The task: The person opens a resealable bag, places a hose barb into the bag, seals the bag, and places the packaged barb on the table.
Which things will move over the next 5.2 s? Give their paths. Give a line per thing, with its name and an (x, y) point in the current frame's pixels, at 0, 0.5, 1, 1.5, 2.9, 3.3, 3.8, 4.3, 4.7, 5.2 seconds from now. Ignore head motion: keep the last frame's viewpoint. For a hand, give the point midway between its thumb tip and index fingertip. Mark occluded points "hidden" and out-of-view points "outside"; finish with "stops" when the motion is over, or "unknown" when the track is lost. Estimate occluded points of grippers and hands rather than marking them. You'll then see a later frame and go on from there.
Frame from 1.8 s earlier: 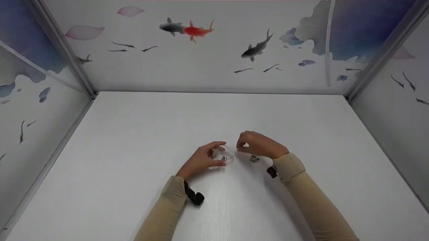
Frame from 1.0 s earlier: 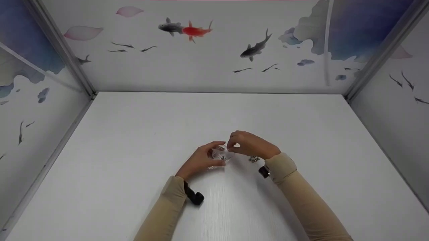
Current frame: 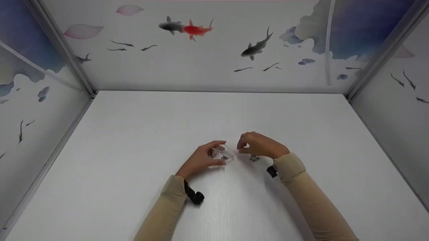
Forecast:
small metal hose barb: hidden hidden hidden (252, 155) (248, 153) (244, 149) (237, 147) (232, 147) (229, 148) hidden
right hand: (242, 153) (250, 154) (254, 157) (254, 158) (251, 155) (247, 151) (241, 149) (235, 150) stops

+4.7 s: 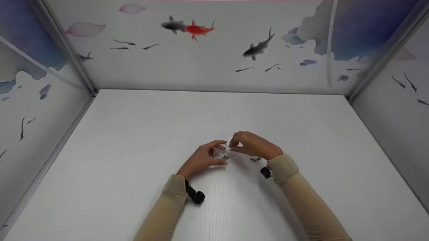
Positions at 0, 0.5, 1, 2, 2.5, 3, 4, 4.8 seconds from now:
small metal hose barb: hidden hidden hidden hidden (256, 156) (256, 156) (253, 153) (246, 148)
right hand: (234, 151) (235, 151) (244, 151) (257, 155) (258, 157) (258, 156) (255, 155) (250, 150)

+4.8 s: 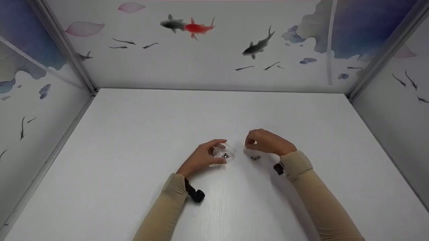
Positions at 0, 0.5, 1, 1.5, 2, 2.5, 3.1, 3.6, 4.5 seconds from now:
small metal hose barb: (246, 147) (238, 146) (232, 146) hidden hidden hidden hidden hidden hidden
right hand: (250, 149) (242, 148) (236, 148) (234, 148) (238, 150) (246, 153) (252, 158) stops

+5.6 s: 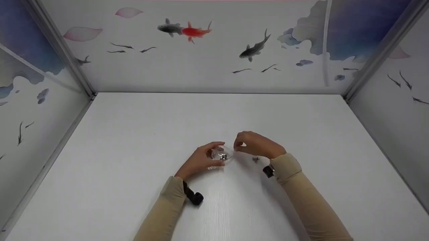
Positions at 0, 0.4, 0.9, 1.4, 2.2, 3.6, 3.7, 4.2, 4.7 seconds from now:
right hand: (239, 152) (233, 152) (231, 152) (237, 153) (252, 156) (259, 161) (259, 161) (258, 160) (256, 158)

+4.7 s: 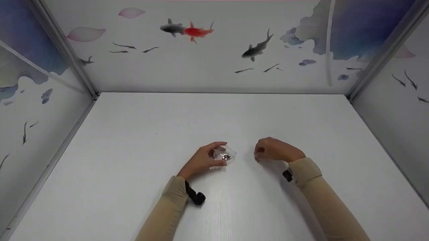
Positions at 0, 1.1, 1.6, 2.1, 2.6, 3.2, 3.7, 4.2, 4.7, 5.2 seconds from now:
small metal hose barb: (255, 157) (240, 149) (233, 149) hidden hidden hidden hidden hidden hidden hidden
right hand: (258, 158) (243, 151) (237, 152) (235, 152) (239, 153) (250, 155) (256, 160) (258, 160) (258, 160) (254, 158)

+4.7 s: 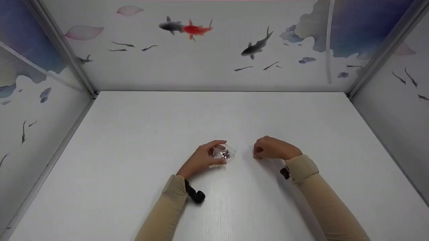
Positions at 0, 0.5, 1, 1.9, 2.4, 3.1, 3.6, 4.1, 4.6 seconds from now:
small metal hose barb: (255, 157) (251, 154) (243, 149) (231, 149) hidden hidden hidden hidden hidden
right hand: (258, 158) (253, 156) (245, 152) (235, 152) (238, 152) (254, 156) (261, 160) stops

